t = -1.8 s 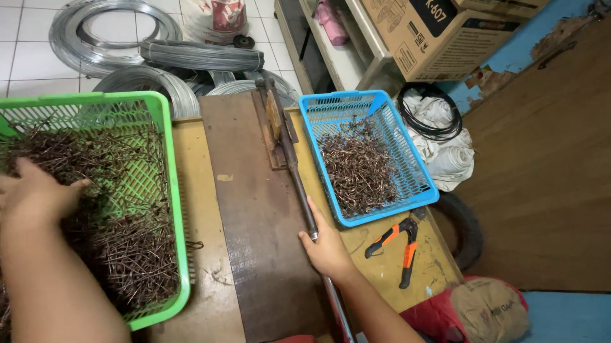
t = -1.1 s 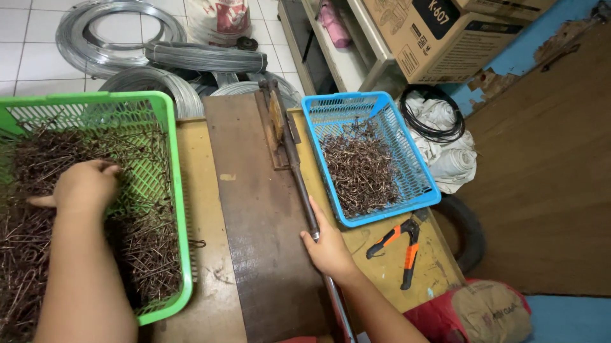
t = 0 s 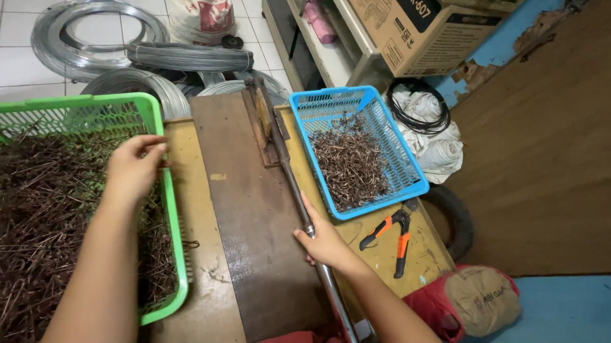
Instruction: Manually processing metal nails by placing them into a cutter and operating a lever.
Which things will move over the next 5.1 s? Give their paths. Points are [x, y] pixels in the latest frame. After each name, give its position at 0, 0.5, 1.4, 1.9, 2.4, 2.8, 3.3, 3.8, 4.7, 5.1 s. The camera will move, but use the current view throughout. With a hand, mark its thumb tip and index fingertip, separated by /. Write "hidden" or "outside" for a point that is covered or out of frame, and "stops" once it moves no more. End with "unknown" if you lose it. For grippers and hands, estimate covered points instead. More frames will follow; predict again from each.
long metal cutter lever: [302, 210] [313, 172] [316, 175] [313, 194] [316, 188] [307, 200] [305, 200] stops
rusty metal nail: [158, 146] [250, 132] [253, 130] [258, 128] [255, 132] [261, 130] stops
left hand: [164, 147]/[165, 138] [246, 134]/[246, 131] [248, 131]/[248, 130] [254, 129]/[243, 116] [251, 131]/[240, 118] [256, 126]/[248, 110] [256, 136]/[252, 130] [254, 135]/[257, 134] stops
right hand: [296, 231]/[302, 190] [309, 198]/[314, 157] [311, 202]/[311, 159] [306, 221]/[311, 172] [310, 216]/[313, 170] [298, 226]/[303, 182] [299, 225]/[304, 189] [297, 224]/[302, 184] [297, 226]/[302, 185] [297, 228]/[301, 191]

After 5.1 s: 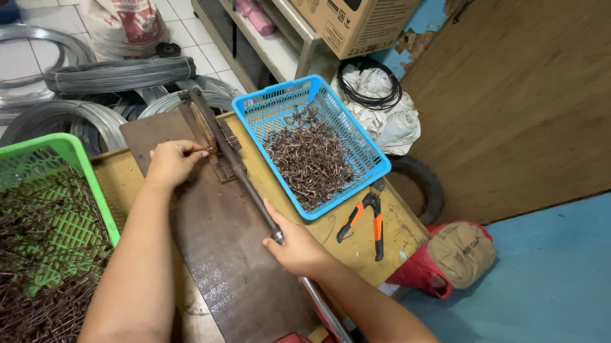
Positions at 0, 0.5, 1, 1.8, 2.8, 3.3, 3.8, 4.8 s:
long metal cutter lever: [265, 215] [266, 217] [268, 223] [271, 225] [275, 224] [274, 224] [270, 220] [274, 217]
left hand: [205, 151]/[208, 149] [265, 165]/[273, 147] [283, 189]/[289, 171] [286, 194]/[298, 168] [289, 193]/[302, 166] [286, 192]/[299, 164] [204, 147]/[184, 136] [206, 154]/[206, 153]
right hand: [266, 246]/[263, 205] [263, 242]/[260, 201] [254, 258]/[265, 211] [267, 248]/[280, 208] [275, 242]/[279, 216] [275, 241]/[276, 213] [271, 243]/[277, 211] [272, 247]/[277, 192]

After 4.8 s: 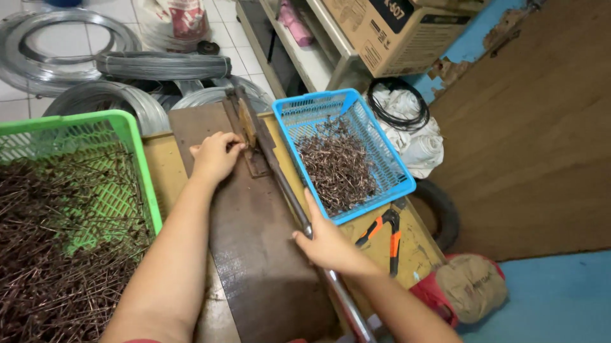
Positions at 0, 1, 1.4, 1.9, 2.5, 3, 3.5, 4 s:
rusty metal nail: [246, 146] [269, 171] hidden hidden hidden hidden hidden hidden
left hand: [241, 146]/[241, 144] [263, 178]/[263, 175] [273, 128]/[285, 130] [129, 176]/[107, 158] [137, 202]/[133, 204] [138, 201]/[129, 211] [102, 202]/[80, 178] [109, 195]/[107, 194]
right hand: [294, 240]/[305, 189] [294, 235]/[308, 197] [292, 236]/[303, 199] [285, 240]/[288, 198] stops

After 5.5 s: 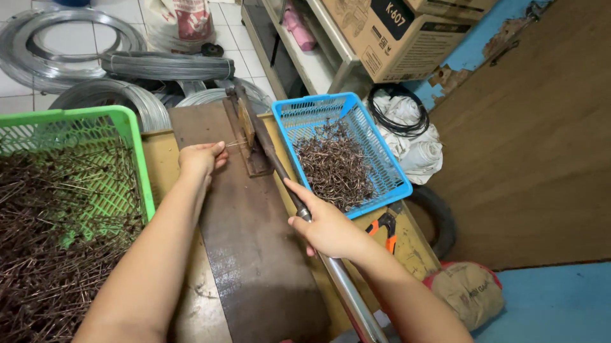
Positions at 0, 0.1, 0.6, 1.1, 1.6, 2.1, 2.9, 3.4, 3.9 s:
long metal cutter lever: [294, 197] [294, 194] [292, 204] [289, 213] [292, 214] [292, 213] [292, 217] stops
rusty metal nail: [234, 145] [238, 143] [248, 143] stops
left hand: [223, 141]/[218, 144] [230, 138]/[225, 141] [242, 138]/[239, 140] [245, 137]/[241, 139] [243, 142]/[241, 142] [273, 129]/[275, 117] [320, 182]/[326, 165] [318, 187]/[327, 172] [321, 190]/[329, 171]
right hand: [295, 222]/[285, 184] [294, 221]/[284, 184] [289, 230]/[289, 188] [286, 235]/[287, 196] [286, 237]/[287, 199] [290, 234]/[289, 199] [283, 239]/[294, 215] [289, 239]/[293, 231] [288, 242]/[286, 230]

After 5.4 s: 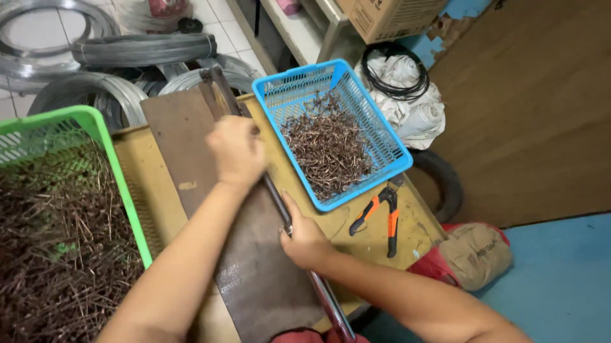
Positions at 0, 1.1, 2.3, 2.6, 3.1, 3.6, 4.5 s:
long metal cutter lever: [281, 209] [288, 186] [279, 210] stops
left hand: [258, 141]/[255, 132] [219, 134]/[221, 133] [274, 140]/[288, 133] [221, 137]/[241, 141] [113, 201]/[63, 180] [109, 190]/[104, 192] [106, 190]/[104, 183]
right hand: [281, 231]/[283, 191] [279, 205]/[297, 156] [275, 233]/[286, 197] [276, 234]/[281, 192] stops

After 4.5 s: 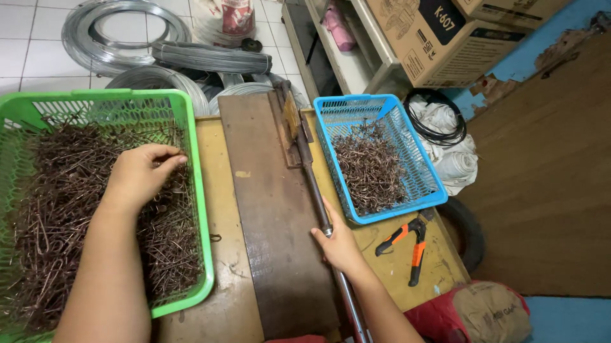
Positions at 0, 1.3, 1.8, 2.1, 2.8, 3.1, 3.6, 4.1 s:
rusty metal nail: [184, 155] [186, 160] [166, 148] hidden hidden hidden hidden hidden
rusty metal nail: hidden hidden hidden hidden hidden [158, 168] [156, 158] [139, 161]
left hand: [183, 160]/[181, 155] [177, 163]/[173, 153] [166, 150]/[166, 143] [133, 137]/[118, 128] [146, 177]/[149, 179] [160, 172]/[159, 165] [153, 154]/[153, 159] [139, 156]/[150, 147]

